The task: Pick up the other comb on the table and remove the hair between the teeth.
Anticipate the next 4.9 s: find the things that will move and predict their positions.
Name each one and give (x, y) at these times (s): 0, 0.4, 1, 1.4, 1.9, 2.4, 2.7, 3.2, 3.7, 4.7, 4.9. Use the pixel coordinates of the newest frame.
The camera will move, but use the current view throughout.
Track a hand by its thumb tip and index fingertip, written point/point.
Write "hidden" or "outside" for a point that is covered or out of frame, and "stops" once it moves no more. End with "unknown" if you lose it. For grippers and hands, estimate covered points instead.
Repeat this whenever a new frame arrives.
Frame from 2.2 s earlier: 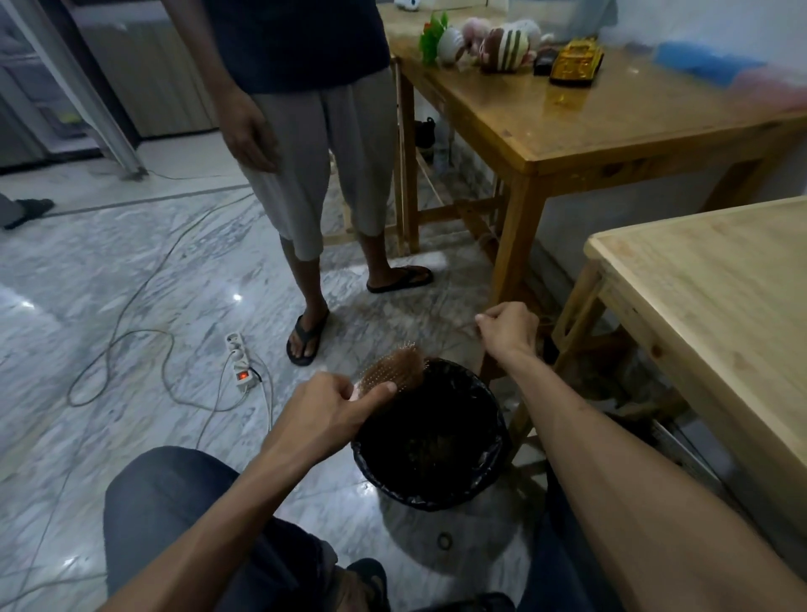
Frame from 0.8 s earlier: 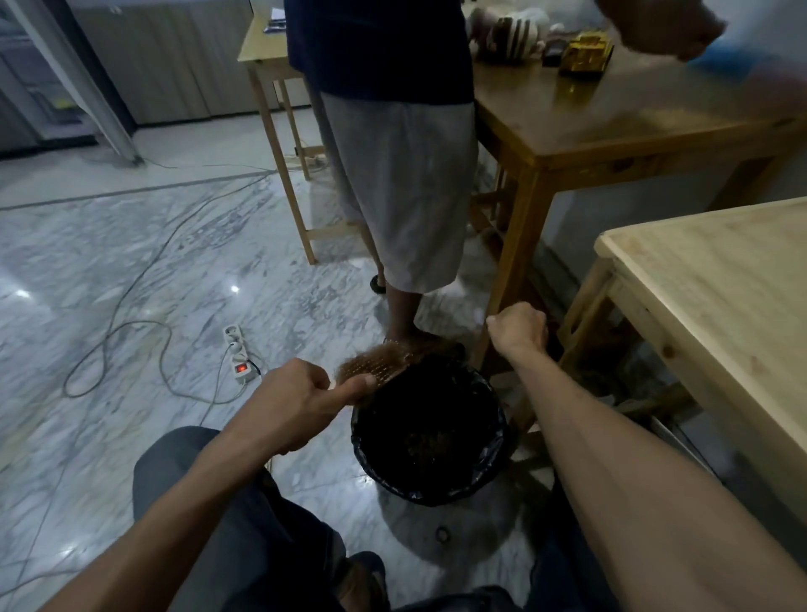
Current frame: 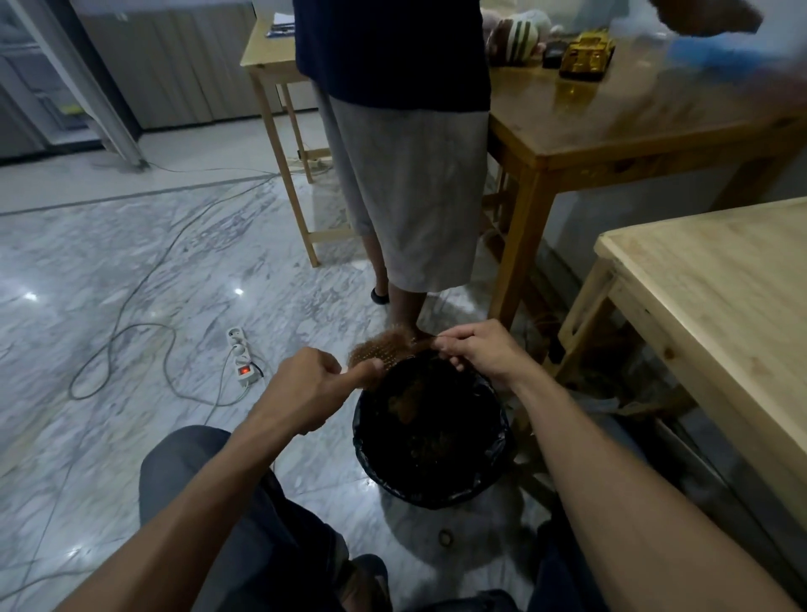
pale pink hairbrush: (375, 356) (343, 349) (382, 347) (392, 361) (384, 352) (396, 367) (399, 367) (381, 368) (363, 362) (385, 359) (350, 361)
left hand: (382, 358)/(333, 388) (353, 355)/(296, 389) (393, 353)/(340, 380) (403, 370)/(342, 387) (392, 363)/(336, 386) (404, 378)/(347, 398) (409, 372)/(350, 399) (399, 377)/(342, 405) (365, 357)/(308, 401) (392, 346)/(344, 381) (354, 351)/(295, 403)
right hand: (435, 345)/(432, 345) (476, 351)/(475, 355) (411, 336)/(411, 342) (459, 332)/(459, 342) (447, 343)/(439, 339) (444, 331)/(449, 340) (463, 317)/(475, 321) (424, 313)/(429, 350) (477, 344)/(479, 354) (434, 304)/(435, 322) (480, 311)/(482, 329)

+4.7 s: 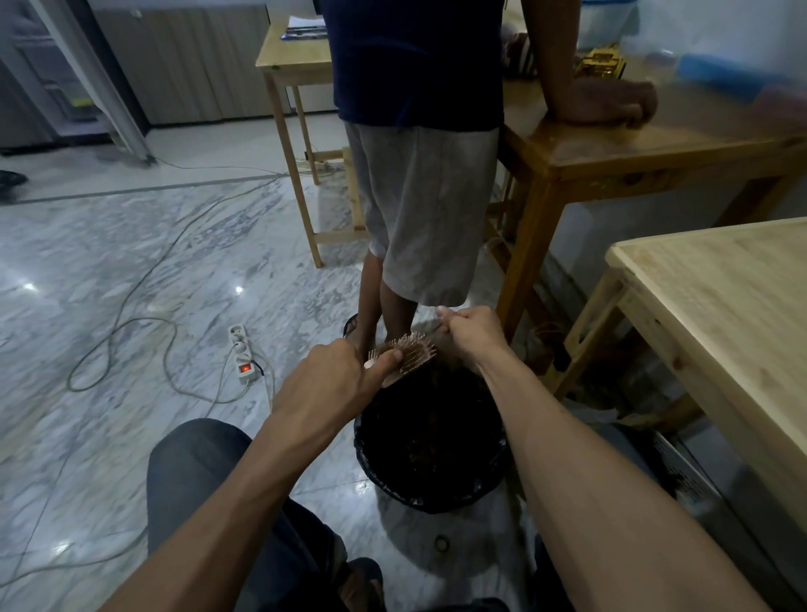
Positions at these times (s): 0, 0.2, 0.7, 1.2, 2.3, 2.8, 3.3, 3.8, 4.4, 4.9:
pale pink hairbrush: (396, 360) (361, 360) (387, 338) (363, 337) (394, 324) (384, 307) (383, 321) (350, 321) (390, 315) (307, 293)
left hand: (403, 347)/(355, 380) (366, 350)/(305, 400) (379, 325)/(349, 378) (360, 337)/(341, 378) (390, 340)/(382, 351) (386, 316)/(370, 332) (384, 329)/(368, 350) (351, 324)/(328, 355) (365, 340)/(372, 339) (312, 324)/(320, 339)
right hand: (441, 308)/(442, 326) (487, 317)/(488, 335) (437, 302)/(436, 313) (459, 313)/(458, 327) (406, 316)/(402, 340) (459, 296)/(456, 306) (432, 292)/(429, 318) (462, 365)/(455, 358) (422, 324)/(421, 336) (504, 321)/(497, 324)

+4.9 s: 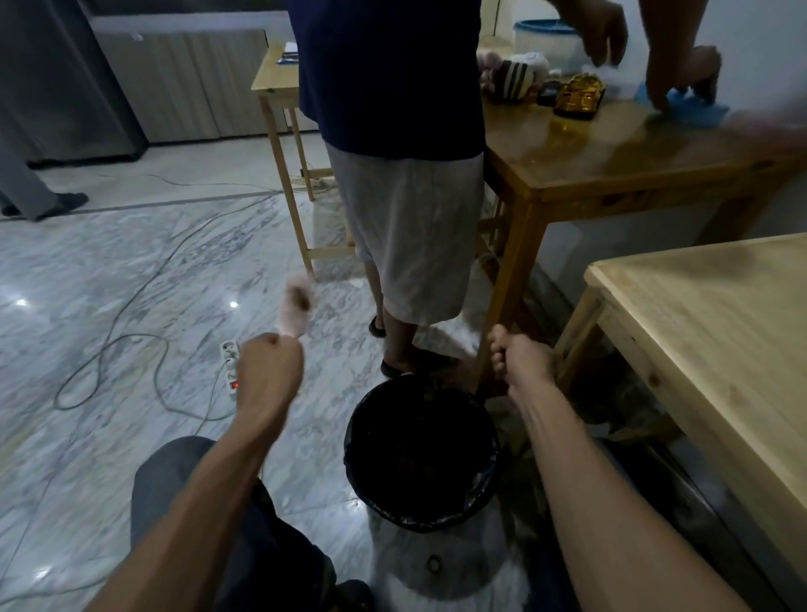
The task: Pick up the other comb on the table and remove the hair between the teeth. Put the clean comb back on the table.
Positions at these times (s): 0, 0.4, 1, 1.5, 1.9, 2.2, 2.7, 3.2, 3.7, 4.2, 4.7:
pale pink hairbrush: (294, 312) (341, 329) (384, 341) (370, 339) (392, 345) (358, 336) (391, 338) (415, 294) (593, 217) outside outside
left hand: (298, 342)/(306, 357) (329, 366)/(337, 373) (358, 366)/(368, 370) (348, 365)/(357, 374) (367, 366)/(371, 378) (338, 362)/(335, 370) (373, 366)/(366, 350) (396, 341)/(393, 325) (552, 268)/(552, 262) outside outside
right hand: (490, 337)/(483, 341) (451, 382)/(437, 371) (397, 341)/(403, 358) (436, 366)/(442, 344) (402, 333)/(410, 356) (432, 354)/(428, 361) (404, 310)/(406, 321) (433, 271)/(439, 271) (636, 199)/(622, 203) outside outside

